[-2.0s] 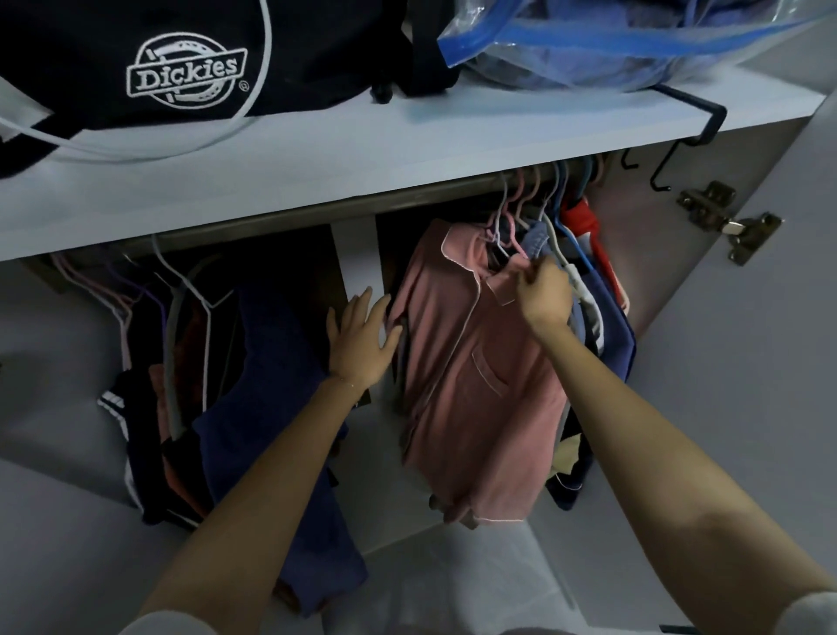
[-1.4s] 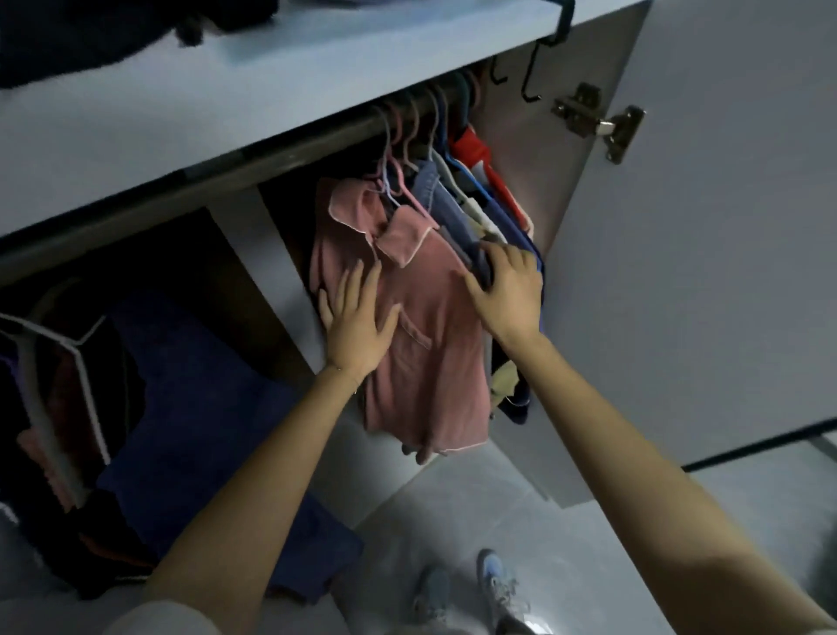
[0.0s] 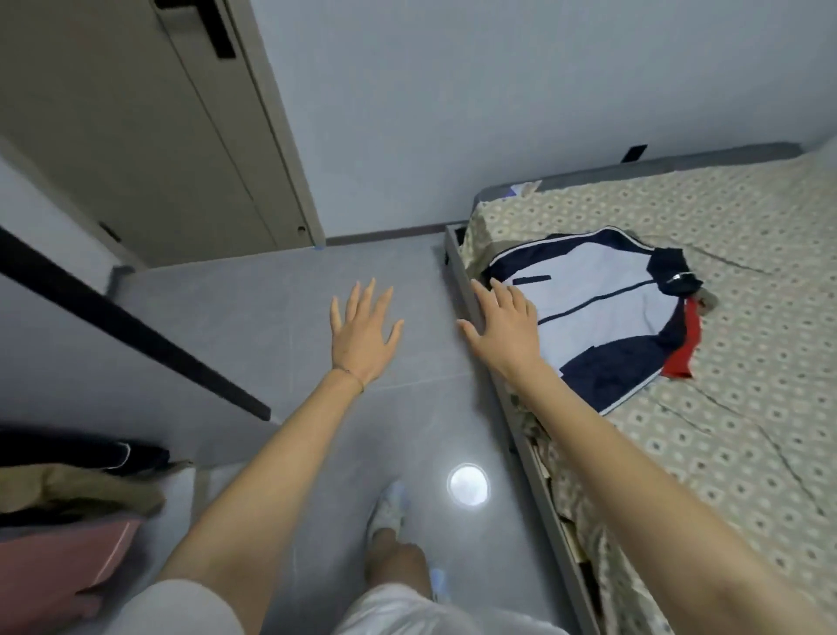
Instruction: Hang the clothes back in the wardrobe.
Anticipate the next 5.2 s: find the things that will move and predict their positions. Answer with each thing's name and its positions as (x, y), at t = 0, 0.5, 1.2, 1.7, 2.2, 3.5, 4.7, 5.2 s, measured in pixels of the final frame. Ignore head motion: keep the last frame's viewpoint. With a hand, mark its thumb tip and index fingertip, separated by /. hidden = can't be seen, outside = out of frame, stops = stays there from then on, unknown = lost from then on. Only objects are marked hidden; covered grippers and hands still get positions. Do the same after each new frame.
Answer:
white and navy track jacket: (599, 312) (599, 312) (599, 312) (599, 312) (599, 312) (628, 237) (363, 297) (220, 489)
left hand: (398, 318)/(386, 286) (518, 227)/(518, 210) (629, 214)/(633, 202) (644, 239)/(654, 228) (640, 259)/(651, 246) (652, 159)/(637, 161) (277, 265)/(272, 272) outside
right hand: (462, 319)/(480, 280) (577, 257)/(600, 240) (663, 253)/(683, 247) (674, 273)/(694, 274) (661, 295)/(684, 297) (700, 194)/(701, 217) (359, 204)/(393, 206) (105, 405)/(176, 379)

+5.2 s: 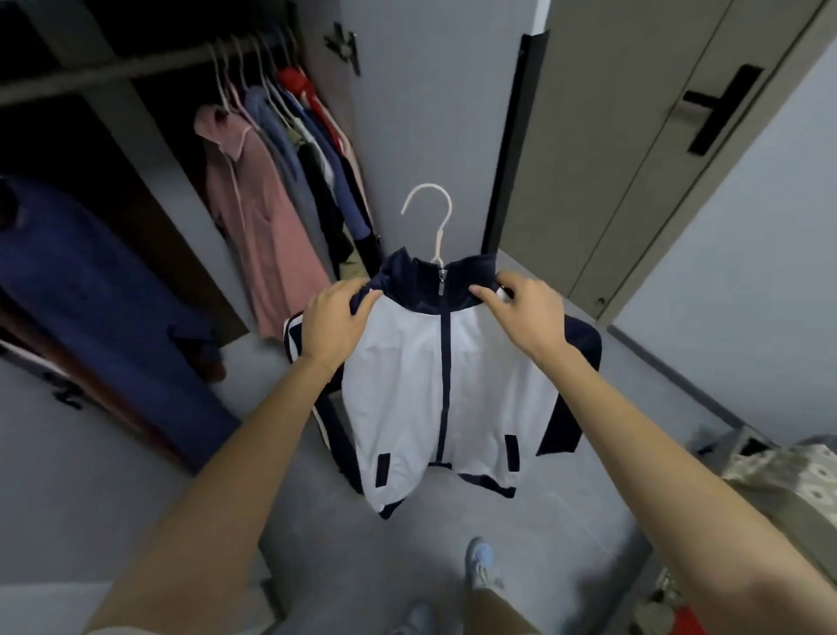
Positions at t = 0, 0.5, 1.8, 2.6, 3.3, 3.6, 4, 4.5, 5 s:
white and navy track jacket: (442, 380) (327, 328) (223, 228) (254, 229) (263, 244) (263, 244) (263, 244) (263, 244) hidden
left hand: (373, 290)/(365, 297) (214, 256)/(207, 259) (109, 189)/(86, 172) (129, 183)/(113, 167) (203, 174)/(201, 162) (262, 178)/(260, 161) (359, 226)/(360, 202) (521, 322)/(533, 289) (752, 392)/(768, 368)
right hand: (475, 284)/(506, 306) (300, 240)/(339, 245) (187, 124)/(192, 132) (244, 125)/(250, 140) (259, 153)/(264, 140) (308, 175)/(328, 148) (394, 246)/(413, 218) (568, 358)/(605, 329) (800, 481)/outside

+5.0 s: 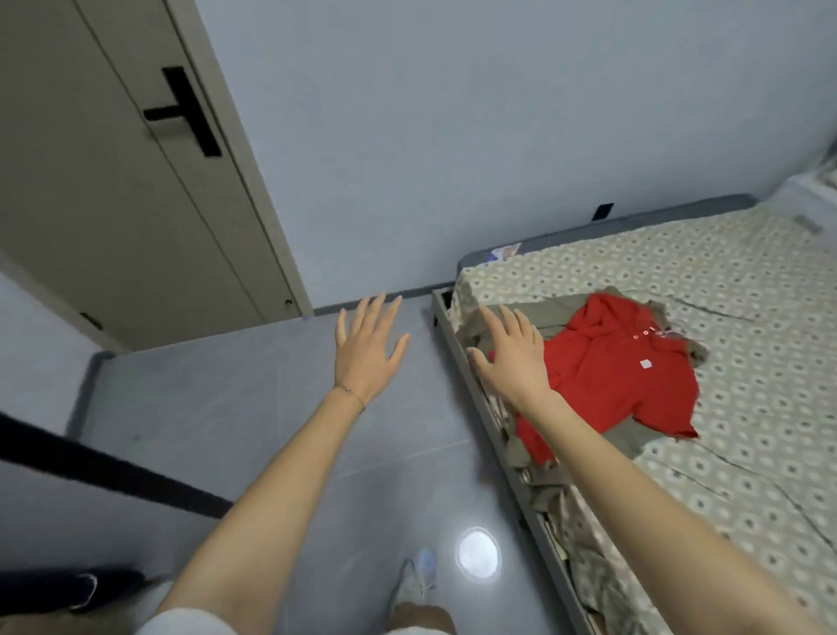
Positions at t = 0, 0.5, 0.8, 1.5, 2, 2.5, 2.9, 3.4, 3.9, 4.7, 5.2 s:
red polo shirt: (615, 373) (615, 373) (615, 373) (615, 373) (615, 373) (599, 366) (627, 333) (646, 301) (578, 272) (367, 397) (253, 548)
left hand: (404, 334)/(394, 304) (540, 281)/(537, 262) (601, 275)/(599, 259) (645, 283)/(643, 276) (638, 318)/(644, 306) (643, 314)/(639, 305) (665, 280)/(652, 277) (653, 233)/(632, 232) (524, 211)/(506, 216) (277, 378)/(257, 390) outside
right hand: (473, 353)/(486, 312) (600, 308)/(629, 282) (656, 310)/(685, 293) (679, 320)/(705, 319) (668, 346)/(691, 346) (675, 345)/(681, 362) (705, 310)/(709, 324) (712, 258)/(709, 279) (598, 206)/(607, 217) (356, 308)/(376, 306) (158, 488)/(199, 463)

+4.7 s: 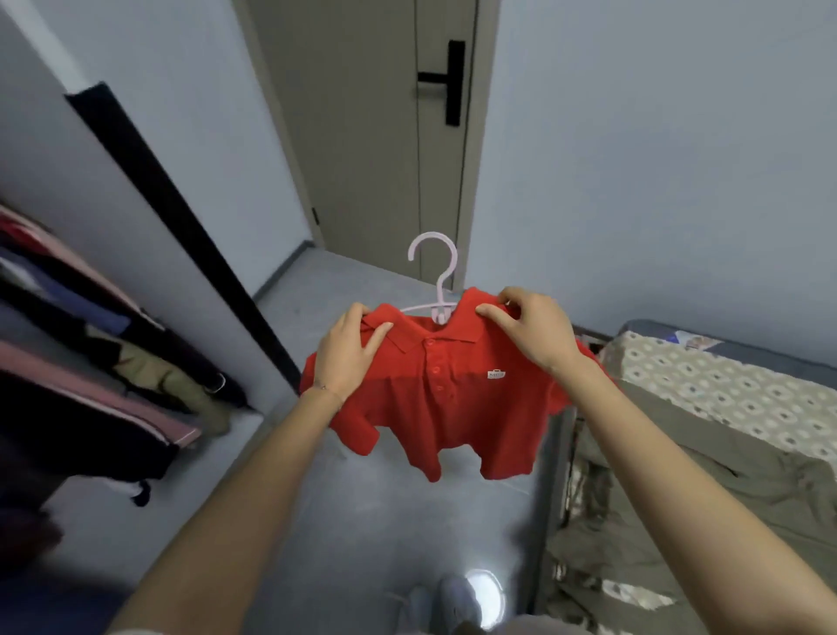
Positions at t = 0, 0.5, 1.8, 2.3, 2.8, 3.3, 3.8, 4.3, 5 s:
red polo shirt: (445, 386) (309, 427) outside outside outside outside outside stops
left hand: (385, 324)/(369, 324) (178, 398)/(168, 401) outside outside outside outside outside outside (58, 353)/(53, 318)
right hand: (478, 306)/(497, 315) (268, 346)/(299, 348) outside outside outside outside outside outside (121, 340)/(140, 297)

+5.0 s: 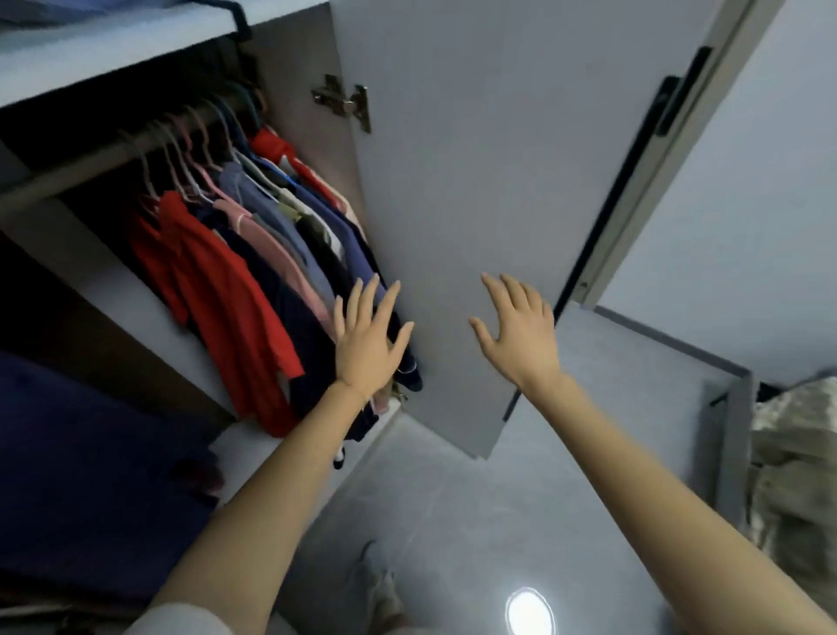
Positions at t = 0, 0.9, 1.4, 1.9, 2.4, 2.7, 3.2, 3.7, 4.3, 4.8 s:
olive zip jacket: (791, 511) (791, 511) (791, 511) (791, 511) (791, 511) (791, 511) (791, 511) outside outside outside
left hand: (407, 322)/(393, 288) (818, 394)/(811, 358) outside outside outside outside outside outside outside outside
right hand: (475, 318)/(491, 278) outside outside outside outside outside outside outside outside outside

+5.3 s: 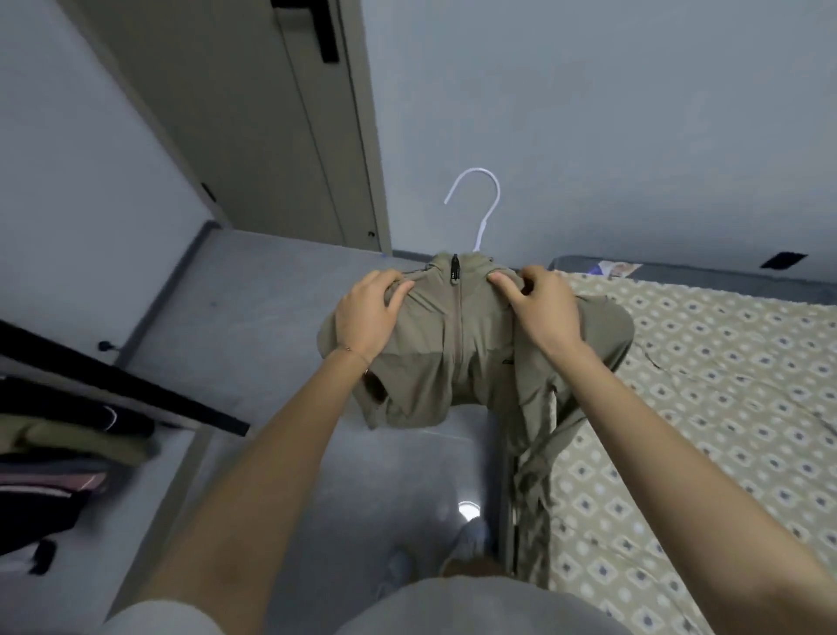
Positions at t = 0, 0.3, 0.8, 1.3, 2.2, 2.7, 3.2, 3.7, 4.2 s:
olive zip jacket: (460, 354) (351, 377) (216, 462) (73, 563) outside outside outside outside outside
left hand: (406, 282)/(401, 288) (270, 324)/(270, 331) (7, 494)/(31, 491) outside outside outside outside outside outside
right hand: (494, 272)/(523, 300) (359, 290)/(399, 308) (107, 401)/(185, 385) outside outside outside outside outside outside

